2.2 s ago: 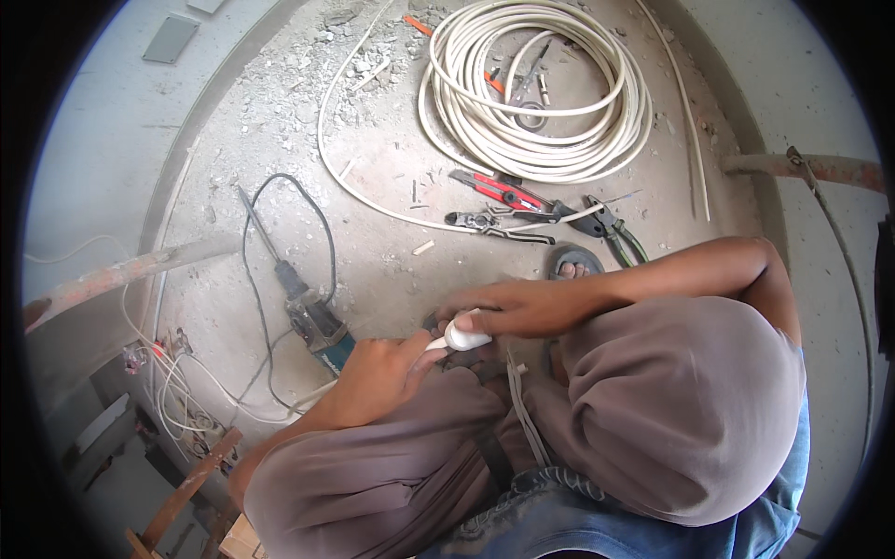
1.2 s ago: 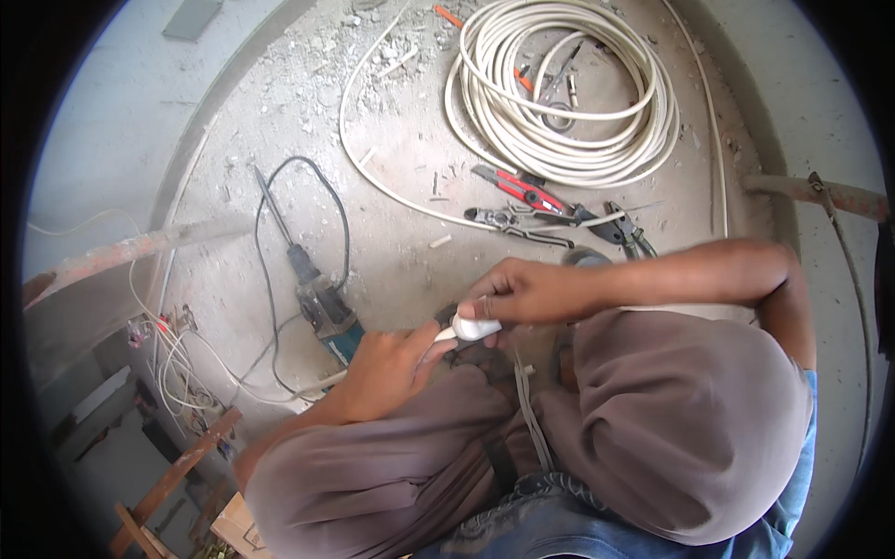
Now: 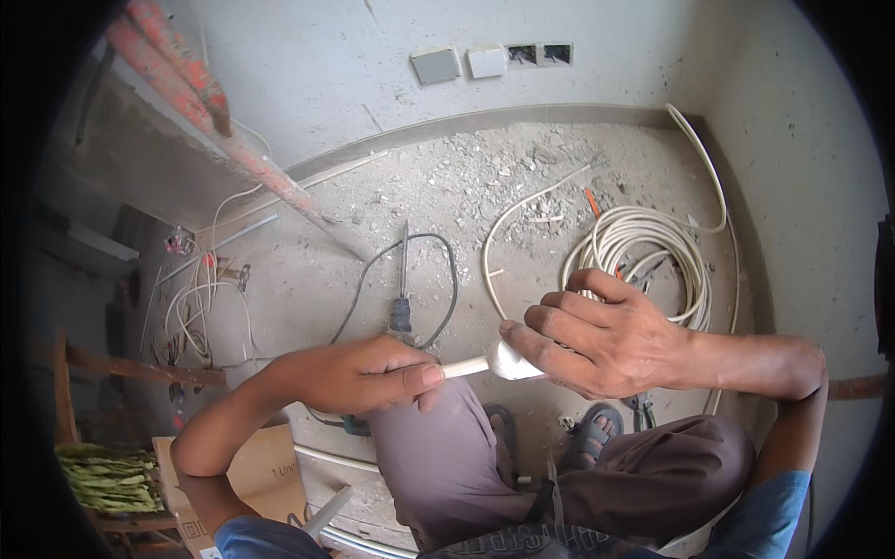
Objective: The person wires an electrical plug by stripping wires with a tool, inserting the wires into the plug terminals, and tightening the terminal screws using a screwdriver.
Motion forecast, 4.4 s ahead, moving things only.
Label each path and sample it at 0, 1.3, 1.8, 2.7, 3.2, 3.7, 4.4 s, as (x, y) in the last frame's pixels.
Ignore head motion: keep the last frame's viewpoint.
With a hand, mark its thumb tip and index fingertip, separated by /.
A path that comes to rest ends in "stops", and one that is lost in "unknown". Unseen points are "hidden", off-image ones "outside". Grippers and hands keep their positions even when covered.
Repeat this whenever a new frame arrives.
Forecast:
white plug housing: (512, 361) (536, 433) (552, 462) (529, 440) (492, 401) (468, 409) (502, 406)
white cable with stripped wire ends: (466, 368) (492, 439) (506, 458) (488, 442) (449, 413) (435, 424) (471, 420)
left hand: (447, 373)/(419, 409) (477, 452)/(435, 441) (489, 461)/(455, 445) (478, 450)/(444, 445) (446, 431)/(434, 420) (486, 432)/(476, 371) (465, 435)/(435, 429)
right hand: (548, 357)/(514, 327) (519, 452)/(539, 441) (527, 470)/(544, 476) (524, 430)/(531, 463) (560, 423)/(559, 386) (523, 419)/(501, 386) (508, 428)/(490, 409)

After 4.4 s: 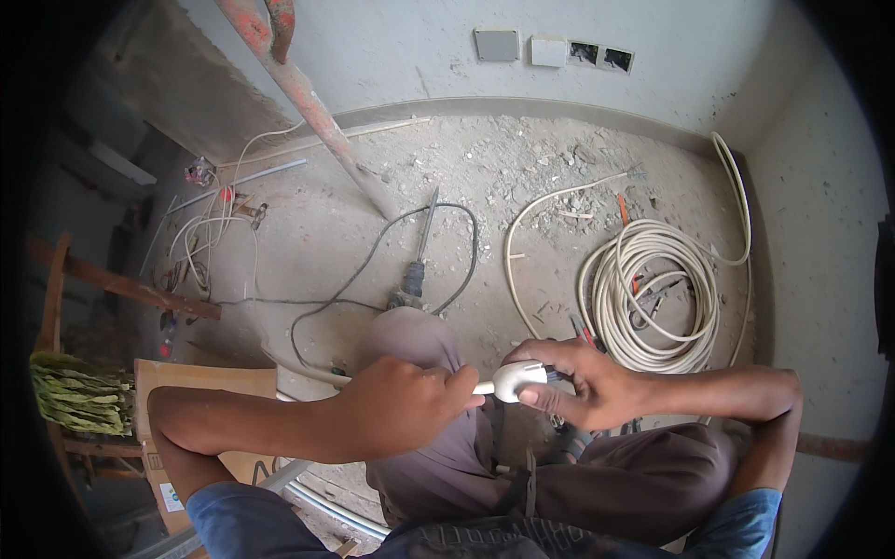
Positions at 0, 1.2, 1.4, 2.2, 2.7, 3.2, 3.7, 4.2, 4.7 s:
white plug housing: (519, 380) (513, 378) (513, 384) (489, 363) (444, 319) (447, 247) (447, 224) (515, 347) (513, 393)
white cable with stripped wire ends: (484, 389) (465, 385) (461, 384) (437, 367) (406, 306) (411, 262) (422, 245) (489, 348) (491, 386)
left hand: (475, 403)/(445, 392) (455, 397)/(442, 385) (451, 396)/(445, 380) (442, 374)/(436, 364) (430, 318)/(407, 307) (421, 269)/(403, 280) (426, 247)/(424, 264) (501, 351)/(505, 344) (508, 396)/(506, 385)
right hand: (521, 403)/(505, 381) (522, 396)/(510, 374) (518, 368)/(509, 389) (532, 389)/(533, 341) (554, 362)/(528, 267) outside outside (578, 362)/(566, 338) (555, 407)/(536, 395)

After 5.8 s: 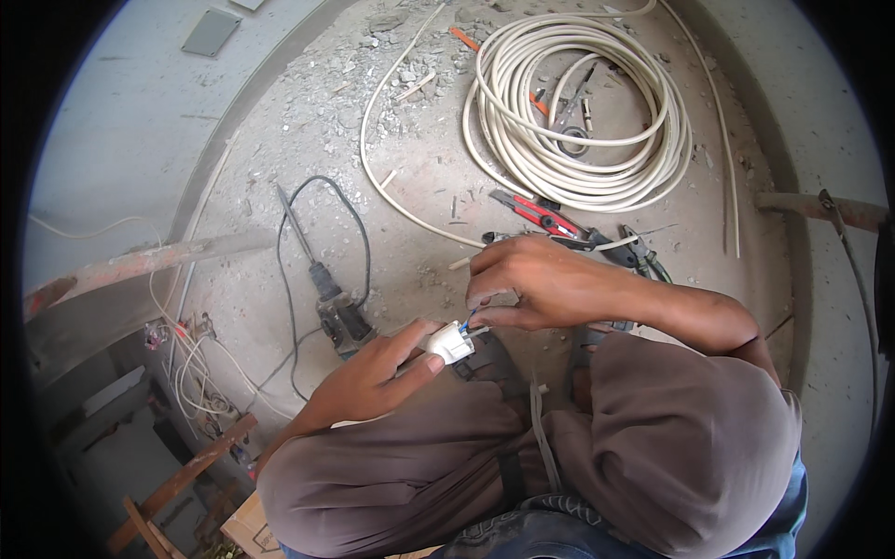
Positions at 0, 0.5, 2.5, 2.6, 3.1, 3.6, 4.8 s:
white plug housing: (449, 344) (446, 329) (435, 306) (436, 304) (455, 325) (464, 329) (467, 329)
white cable with stripped wire ends: (413, 359) (416, 348) (404, 333) (405, 332) (427, 350) (439, 350) (440, 349)
plug insert with metal pins: (554, 312) (554, 312) (554, 312) (555, 312) (539, 295) (511, 287) (498, 300)
left hand: (440, 361)/(444, 339) (438, 349)/(434, 318) (429, 325)/(421, 298) (429, 324)/(422, 296) (443, 342)/(447, 317) (454, 345)/(461, 326) (457, 345)/(464, 322)
right hand: (485, 319)/(489, 305) (479, 305)/(483, 296) (540, 311)/(529, 273) (556, 327)/(546, 285) (551, 310)/(528, 282) (537, 299)/(505, 270) (526, 310)/(494, 285)

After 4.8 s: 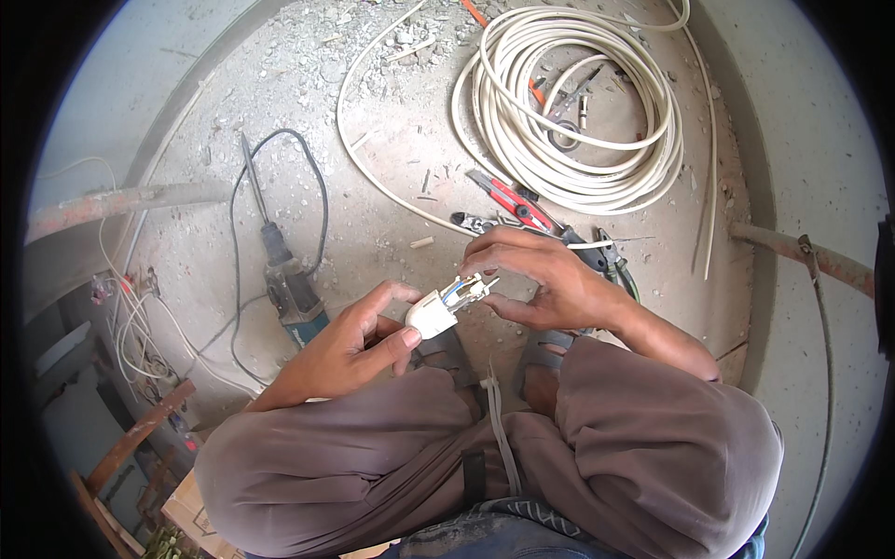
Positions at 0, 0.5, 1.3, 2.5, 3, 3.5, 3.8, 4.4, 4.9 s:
white plug housing: (429, 316) (413, 293) (444, 353) (449, 349) (452, 337) (441, 338) (454, 358) (448, 333) (474, 395)
white cable with stripped wire ends: (399, 335) (389, 313) (419, 364) (418, 354) (417, 342) (409, 345) (422, 357) (407, 340) (435, 401)
plug insert with metal pins: (470, 289) (501, 303) (504, 262) stops
left hand: (418, 334)/(426, 308) (390, 328)/(399, 318) (415, 378)/(402, 363) (413, 371)/(393, 353) (415, 356)/(394, 344) (406, 360)/(385, 351) (415, 365)/(391, 354) (398, 350)/(374, 368) (428, 421)/(390, 406)
right hand: (495, 302)/(467, 272) (511, 310)/(496, 287) (452, 379)/(432, 341) (451, 376)/(433, 333) (460, 343)/(446, 311) (455, 359)/(443, 327) (459, 331)/(458, 372) (478, 323)/(440, 292) (465, 425)/(480, 390)

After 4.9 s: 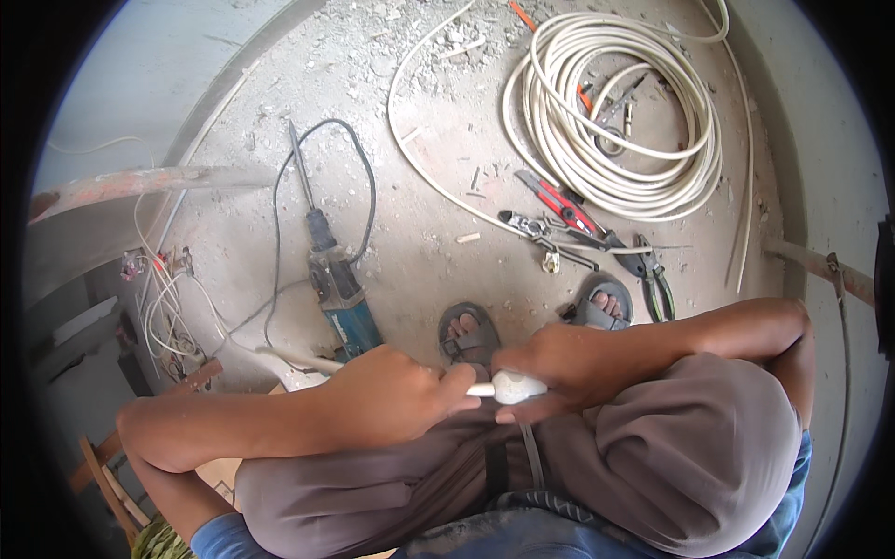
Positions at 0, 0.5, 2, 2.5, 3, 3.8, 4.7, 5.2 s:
white plug housing: (517, 387) (515, 372) (507, 339) (469, 293) (467, 296) (447, 270) (364, 362) (387, 393)
white cable with stripped wire ends: (480, 390) (484, 375) (470, 338) (443, 308) (441, 313) (419, 284) (341, 356) (355, 384)
left hand: (471, 408)/(435, 391) (482, 400)/(450, 386) (463, 349)/(442, 339) (444, 313)/(453, 293) (474, 257)/(486, 290) (413, 276)/(417, 325) (350, 395)/(307, 379) (365, 410)/(320, 385)
right hand: (507, 416)/(523, 383) (507, 389)/(521, 361) (507, 368)/(514, 373) (534, 265)/(524, 268) (517, 266)/(519, 275) (463, 297)/(438, 241) (356, 411)/(366, 344) (341, 433)/(398, 391)

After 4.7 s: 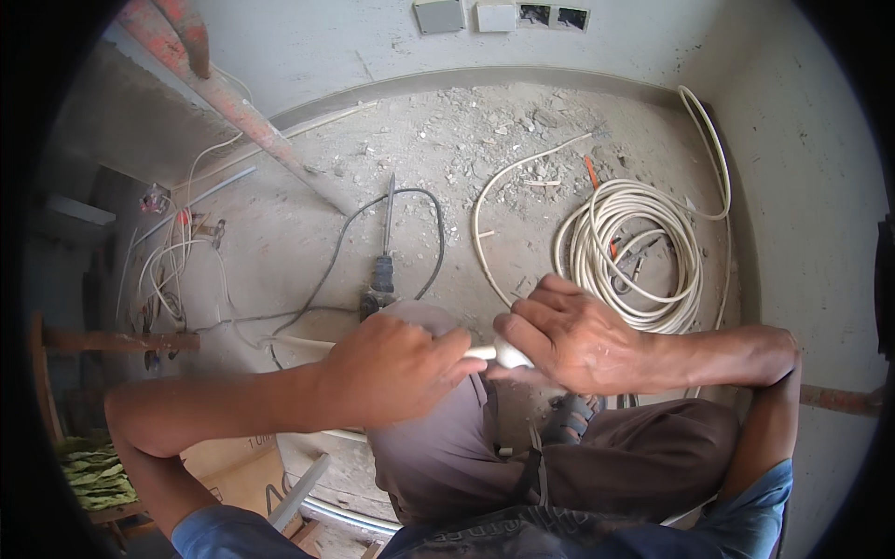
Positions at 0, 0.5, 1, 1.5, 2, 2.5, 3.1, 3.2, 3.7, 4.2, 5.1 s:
white plug housing: (513, 352) (532, 368) (539, 401) (522, 390) (515, 370) (478, 269) (523, 294) (518, 304) (515, 347) (525, 357) (519, 356)
white cable with stripped wire ends: (480, 352) (489, 370) (496, 390) (479, 387) (474, 366) (448, 279) (501, 296) (490, 310) (488, 352) (497, 361) (492, 363)
plug insert with metal pins: (569, 358) (569, 358) (569, 358) (569, 358) (569, 358) (569, 358) (555, 361) (564, 346) (574, 327) (577, 329) (568, 332)
left hand: (476, 380)/(438, 364) (491, 388)/(454, 368) (482, 400)/(450, 383) (476, 398)/(442, 383) (476, 382)/(439, 370) (451, 287)/(459, 254) (529, 291)/(511, 292) (530, 299)/(512, 304) (537, 331)/(538, 340) (554, 335)/(552, 342) (543, 338)/(546, 339)
right hand: (493, 383)/(516, 343) (511, 380)/(519, 378) (513, 390)/(529, 419) (511, 408)/(531, 399) (521, 404)/(511, 346) (582, 358)/(579, 349) (563, 369)/(556, 353) (563, 359)/(562, 341) (596, 328)/(575, 308) (599, 322)/(565, 313) (588, 333)/(574, 316)

